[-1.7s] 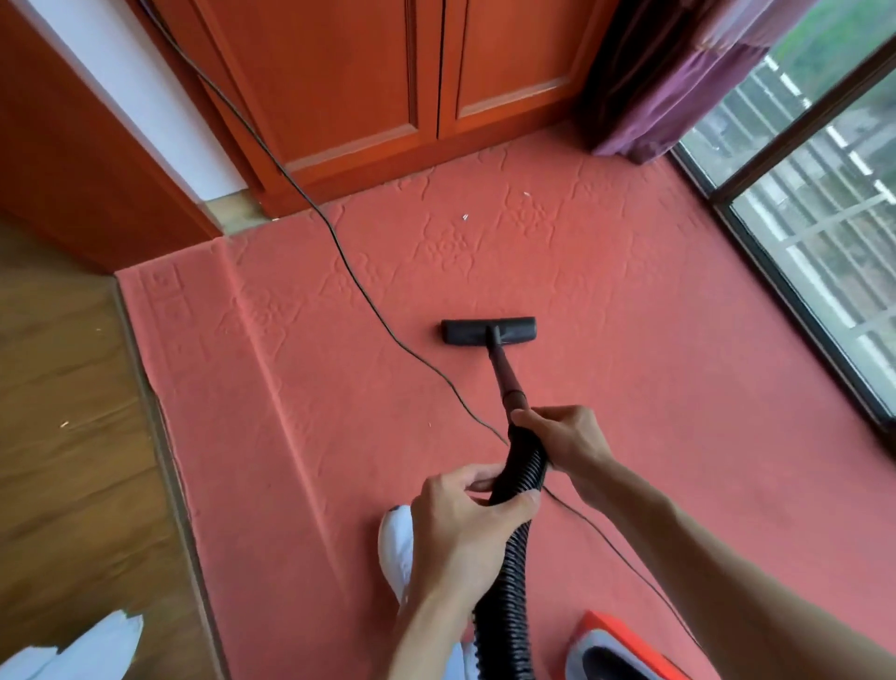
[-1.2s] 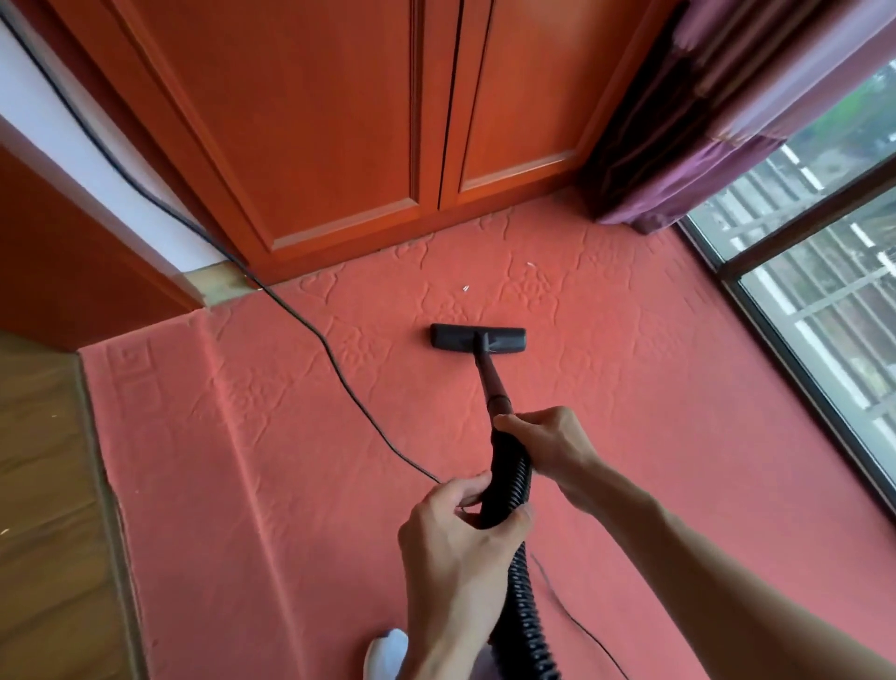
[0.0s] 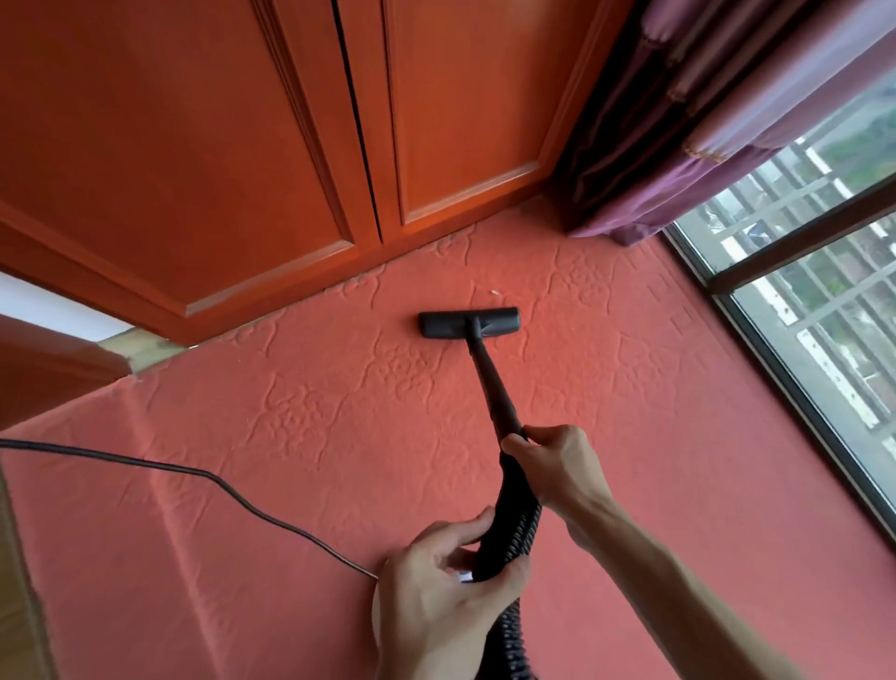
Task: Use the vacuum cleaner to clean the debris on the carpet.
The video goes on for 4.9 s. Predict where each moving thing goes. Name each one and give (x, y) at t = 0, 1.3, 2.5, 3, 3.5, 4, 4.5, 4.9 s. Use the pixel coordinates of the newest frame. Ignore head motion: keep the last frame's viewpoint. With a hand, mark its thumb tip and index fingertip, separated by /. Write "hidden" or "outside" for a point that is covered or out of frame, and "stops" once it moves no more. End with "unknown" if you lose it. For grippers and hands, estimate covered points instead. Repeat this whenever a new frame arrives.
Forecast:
black vacuum hose with wand and floor nozzle: (505, 421) (536, 334) (582, 291) (558, 354) (548, 538) outside hidden hidden
left hand: (545, 581)/(514, 507) (544, 422)/(535, 392) (591, 357)/(572, 336) (571, 438)/(553, 416) outside/(549, 650) outside unknown
right hand: (511, 445)/(510, 465) (543, 356)/(535, 356) (574, 305)/(570, 315) (554, 380)/(555, 390) (546, 555)/(551, 571) outside outside unknown

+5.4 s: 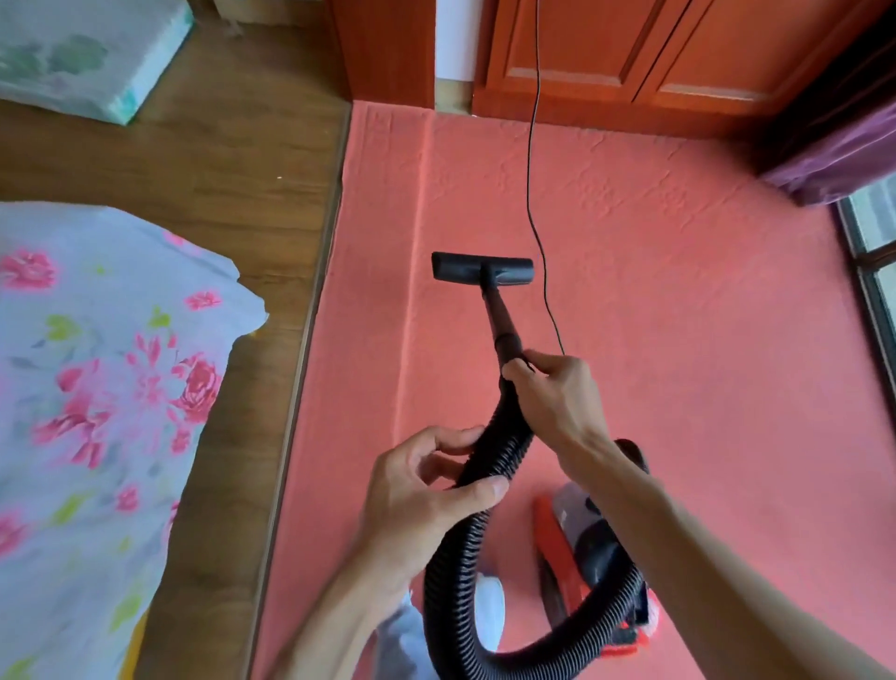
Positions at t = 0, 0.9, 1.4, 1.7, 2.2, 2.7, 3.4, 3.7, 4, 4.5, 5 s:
black vacuum hose with wand and floor nozzle: (508, 348) (487, 396) (464, 386) (440, 458) (487, 482) (619, 558) (576, 462) (639, 449) (595, 431) (619, 427) (572, 455)
left hand: (514, 492)/(493, 439) (474, 480)/(469, 453) (458, 472)/(449, 449) (401, 579)/(408, 564) (560, 621)/(517, 571) outside/(716, 670) (693, 523)/(661, 519) (762, 507)/(722, 497) (706, 464)/(673, 469) (726, 479)/(691, 467) (688, 522)/(642, 516)
right hand: (513, 369)/(506, 384) (496, 410)/(492, 424) (468, 403)/(467, 414) (444, 484)/(448, 505) (488, 491)/(499, 490) (614, 555)/(635, 541) (585, 466)/(581, 450) (646, 441)/(657, 439) (598, 433)/(608, 429) (618, 419)/(638, 412) (577, 465)/(571, 445)

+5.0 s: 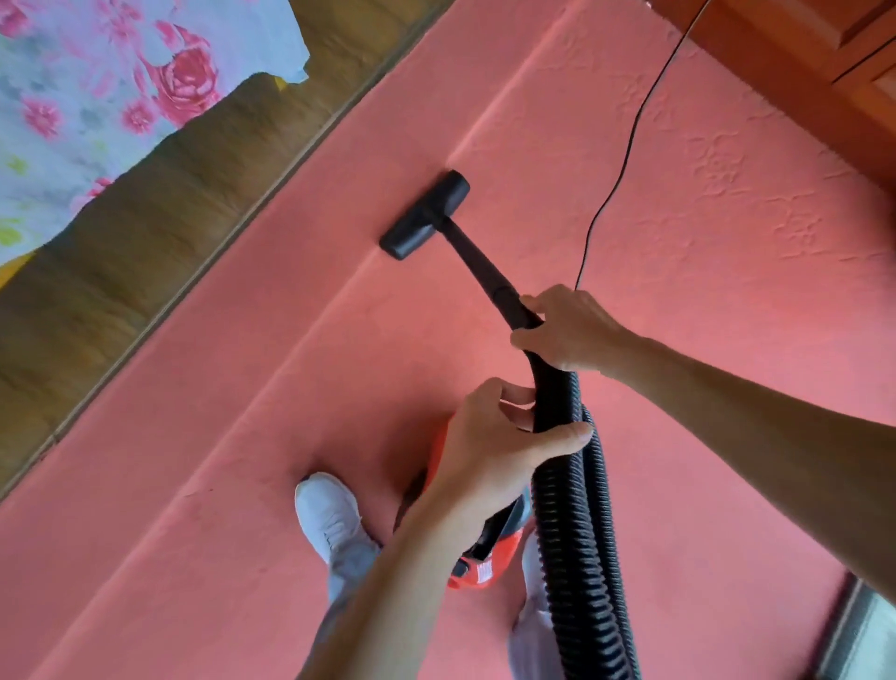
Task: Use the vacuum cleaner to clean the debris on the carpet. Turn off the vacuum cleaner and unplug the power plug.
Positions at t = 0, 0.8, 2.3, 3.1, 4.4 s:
black vacuum hose with wand and floor nozzle: (512, 308) outside (881, 662) (763, 602) (715, 593)
left hand: (595, 433)/(545, 409) outside outside outside outside
right hand: (511, 334)/(520, 320) outside (845, 653)/(831, 655) (745, 635)/(756, 604) (618, 626)/(619, 611)

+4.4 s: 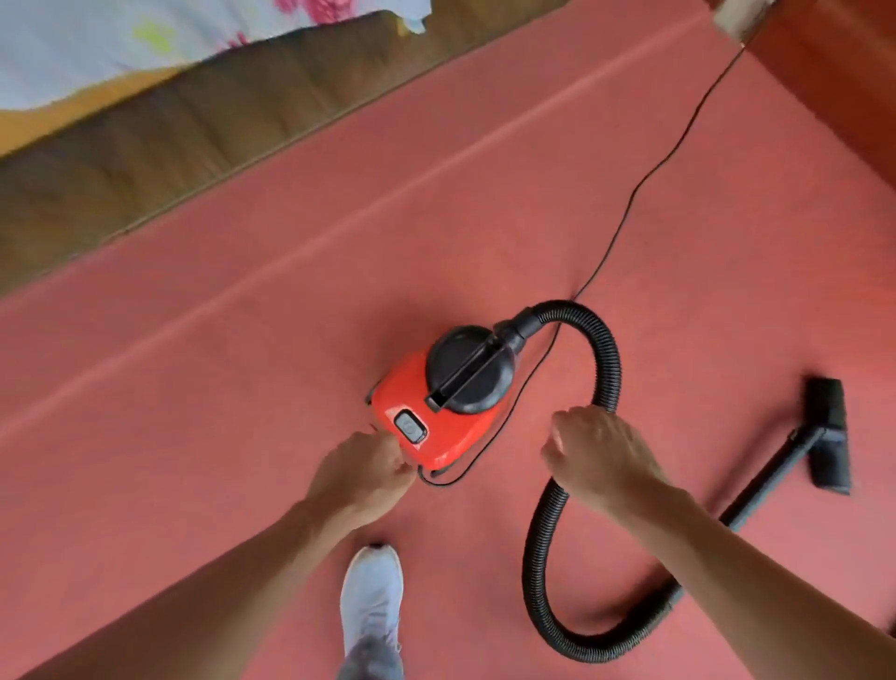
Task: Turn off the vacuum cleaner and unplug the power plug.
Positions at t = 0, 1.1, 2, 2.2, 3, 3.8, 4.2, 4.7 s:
left hand: (405, 459)/(393, 470) (433, 449)/(430, 429) (295, 165)/(324, 202) outside unknown
right hand: (548, 432)/(555, 434) (425, 385)/(448, 392) (431, 139)/(440, 169) outside unknown

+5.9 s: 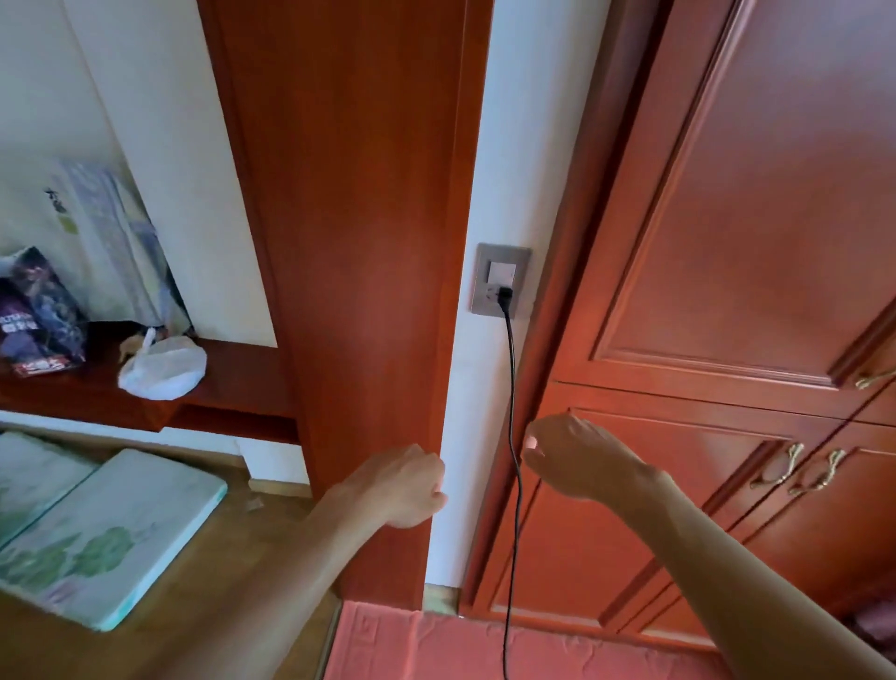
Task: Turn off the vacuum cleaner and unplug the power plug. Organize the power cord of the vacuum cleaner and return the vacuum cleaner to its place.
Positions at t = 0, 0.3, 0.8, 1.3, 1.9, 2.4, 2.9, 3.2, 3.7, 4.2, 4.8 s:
black power cord with plug: (517, 470) (517, 470) (559, 482) (572, 573) outside outside outside outside hidden outside outside
left hand: (443, 484)/(420, 499) (459, 411)/(453, 407) unknown
right hand: (535, 449)/(536, 457) (508, 335)/(526, 349) (506, 297)/(507, 306) (561, 387)/(550, 419) unknown

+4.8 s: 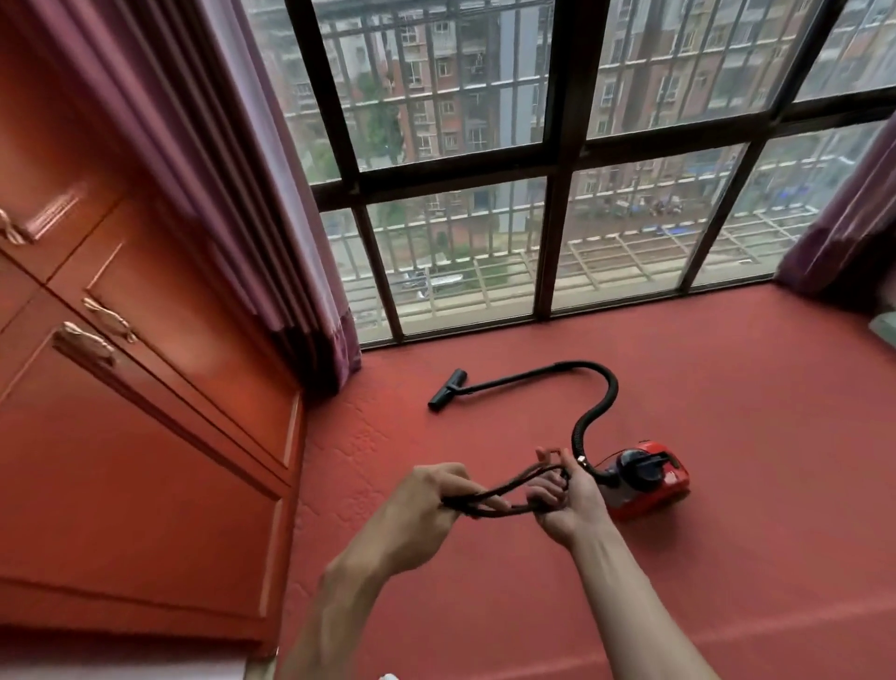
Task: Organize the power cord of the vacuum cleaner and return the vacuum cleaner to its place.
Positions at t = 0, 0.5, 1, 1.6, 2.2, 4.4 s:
black power cord with plug: (507, 498) (511, 442) (570, 411) (625, 384) (603, 349) (585, 369)
left hand: (463, 495)/(510, 493) (469, 415)/(473, 404) (576, 384)/(596, 415) (605, 356)/(606, 354) (608, 318)/(606, 324) (595, 346)/(612, 364)
right hand: (562, 449)/(546, 460) (584, 416)/(579, 428) (600, 369)/(588, 382) (662, 398)/(665, 398) (616, 378)/(615, 372) (580, 385)/(573, 392)

